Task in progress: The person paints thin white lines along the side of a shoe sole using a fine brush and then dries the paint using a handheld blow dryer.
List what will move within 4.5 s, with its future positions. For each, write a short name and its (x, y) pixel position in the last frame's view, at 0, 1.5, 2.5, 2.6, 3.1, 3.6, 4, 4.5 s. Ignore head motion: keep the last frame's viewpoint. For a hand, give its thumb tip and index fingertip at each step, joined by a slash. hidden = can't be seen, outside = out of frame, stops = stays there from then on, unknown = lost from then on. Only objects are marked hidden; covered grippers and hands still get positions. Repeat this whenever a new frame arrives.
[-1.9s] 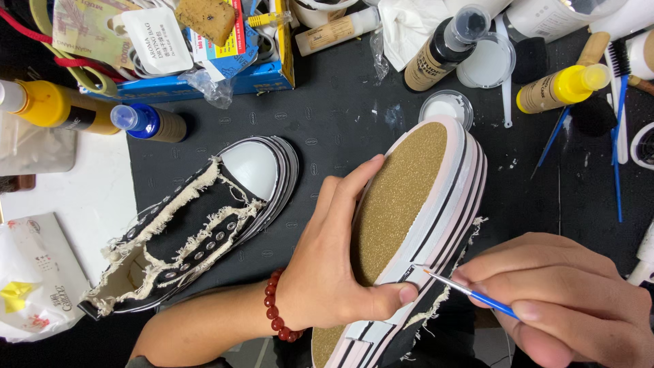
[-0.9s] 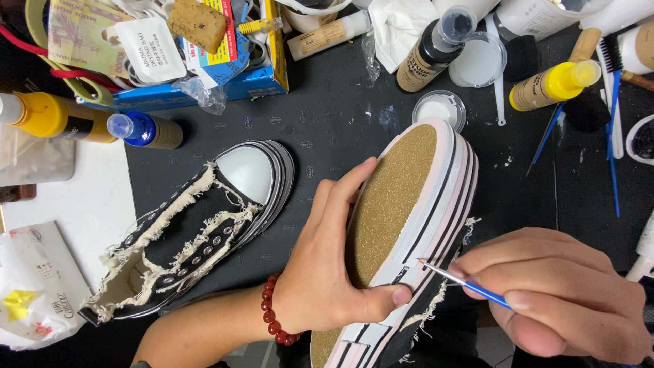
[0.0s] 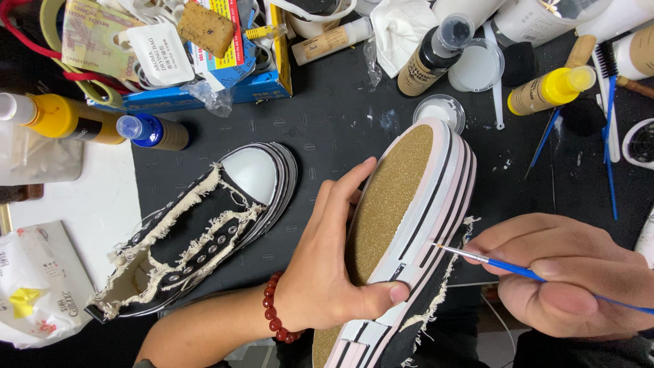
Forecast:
black platform sneaker with striped sole: (406, 250) (396, 250) (401, 232) (401, 232) (401, 235) (401, 240) (397, 244) (387, 253)
fine paintbrush with blue handle: (536, 276) (484, 302) (476, 308) (476, 308) (486, 312) (492, 308) (520, 295) (561, 245)
left hand: (402, 293)/(367, 161) (398, 284)/(356, 158) (412, 284)/(333, 154) (413, 285)/(333, 154) (412, 286)/(335, 154) (409, 286)/(340, 152) (400, 276)/(345, 156) (386, 258)/(348, 149)
right hand: (498, 259)/(541, 254) (473, 309)/(482, 284) (458, 324)/(475, 297) (459, 321)/(477, 293) (466, 320)/(488, 297) (486, 315)/(504, 290) (493, 274)/(508, 259) (525, 227)/(531, 216)

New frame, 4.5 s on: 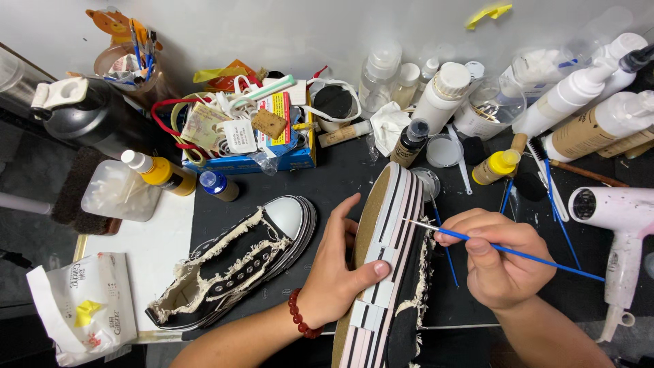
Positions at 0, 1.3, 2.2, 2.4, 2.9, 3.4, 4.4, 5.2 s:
fine paintbrush with blue handle: (499, 248) (500, 273) (482, 279) (485, 276) (486, 282) (491, 277) (494, 283) (494, 285)
left hand: (385, 266)/(355, 199) (389, 270)/(355, 198) (388, 276)/(358, 202) (389, 277)/(356, 201) (389, 276)/(356, 203) (391, 278)/(357, 202) stops
right hand: (475, 239)/(477, 231) (479, 266)/(478, 251) (456, 272)/(458, 258) (459, 268)/(463, 255) (459, 277)/(462, 260) (466, 270)/(472, 256) (467, 274)/(471, 259) (464, 277)/(471, 262)

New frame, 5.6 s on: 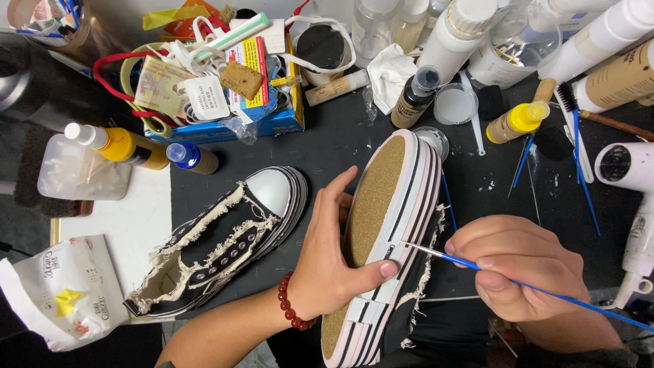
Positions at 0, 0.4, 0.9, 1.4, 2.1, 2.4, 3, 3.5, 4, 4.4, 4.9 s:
fine paintbrush with blue handle: (514, 282) (515, 283) (525, 269) (534, 256) (533, 268) (550, 265) (548, 252) (535, 267) (532, 266) (533, 265) (538, 263)
right hand: (479, 269)/(485, 252) (479, 273)/(485, 255) (488, 254)/(499, 239) (498, 239)/(508, 226) (498, 250)/(503, 237) (531, 251)/(531, 235) (537, 251)/(515, 228) (511, 264)/(498, 236) (494, 256)/(499, 231) (496, 260)/(497, 232) (509, 253)/(501, 225)

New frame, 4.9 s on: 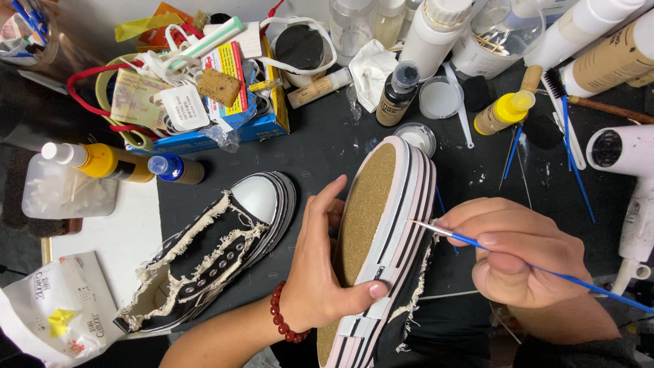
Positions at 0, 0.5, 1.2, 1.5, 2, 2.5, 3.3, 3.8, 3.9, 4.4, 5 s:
black platform sneaker with striped sole: (379, 264) (380, 264) (380, 264) (380, 264) (382, 264) (384, 267) stops
fine paintbrush with blue handle: (529, 266) (533, 267) (528, 271) (533, 266) (538, 264) (544, 260) (556, 251) (565, 251) (564, 252) (548, 282) (524, 306)
left hand: (384, 284)/(341, 180) (386, 286)/(342, 179) (385, 286)/(343, 181) (384, 286)/(343, 181) (385, 286)/(343, 180) (385, 289)/(344, 182) (384, 296)/(345, 182) (381, 296)/(346, 182) (384, 301)/(347, 182) stops
right hand: (499, 257)/(490, 227) (511, 262)/(493, 230) (483, 262)/(487, 236) (494, 255)/(495, 228) (493, 251)/(505, 228) (520, 244)/(507, 217) (536, 238)/(511, 212) (548, 245)/(529, 210) (549, 248)/(531, 214) (501, 253)/(512, 238) (498, 315)/(494, 272)

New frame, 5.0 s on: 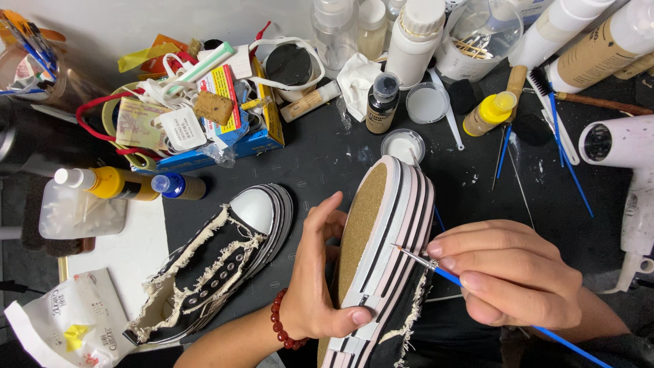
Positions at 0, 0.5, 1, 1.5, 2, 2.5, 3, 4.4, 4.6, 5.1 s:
black platform sneaker with striped sole: (377, 276) (377, 276) (379, 277) (380, 278) (381, 279) (382, 282) (384, 285) (388, 287) (388, 287) (377, 278)
fine paintbrush with blue handle: (499, 306) (496, 303) (498, 299) (503, 288) (507, 281) (516, 283) (521, 278) (554, 269) (549, 267) (529, 275)
left hand: (366, 308)/(336, 194) (370, 308)/(334, 193) (371, 310)/(334, 196) (372, 311)/(335, 197) (371, 314)/(335, 198) (373, 317)/(337, 199) (372, 324)/(337, 202) (374, 325)/(340, 202) (373, 324)/(341, 202) (370, 301)/(334, 192)
right hand: (474, 315)/(470, 273) (454, 291)/(463, 264) (464, 291)/(468, 263) (474, 272)/(479, 246) (482, 263)/(487, 237) (491, 261)/(497, 242) (490, 253)/(503, 234) (532, 256)/(538, 225) (517, 246)/(522, 219) (506, 266)/(502, 234)

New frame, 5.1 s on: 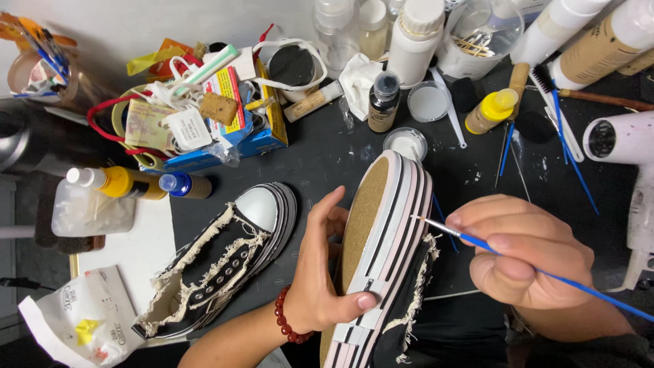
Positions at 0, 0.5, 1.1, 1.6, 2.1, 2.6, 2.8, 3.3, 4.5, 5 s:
black platform sneaker with striped sole: (380, 271) (375, 266) (373, 265) (373, 265) (374, 265) (377, 264) (377, 264) (375, 262) (373, 250) (353, 267)
fine paintbrush with blue handle: (529, 267) (489, 271) (469, 286) (461, 294) (464, 292) (467, 294) (472, 295) (458, 309) (599, 188) (498, 229)
left hand: (372, 293)/(338, 188) (367, 287)/(338, 188) (365, 287)/(338, 189) (368, 287)/(338, 188) (371, 287)/(336, 187) (375, 288)/(336, 188) (375, 287)/(337, 188) (373, 285)/(335, 188) (358, 295)/(323, 180) (331, 306)/(298, 187)
right hand: (506, 257)/(503, 227) (458, 246)/(474, 232) (439, 281)/(446, 254) (435, 299)/(438, 271) (442, 300)/(445, 270) (448, 303)/(445, 271) (457, 308)/(451, 270) (445, 330)/(439, 287) (585, 177)/(553, 169) (487, 221)/(483, 212)

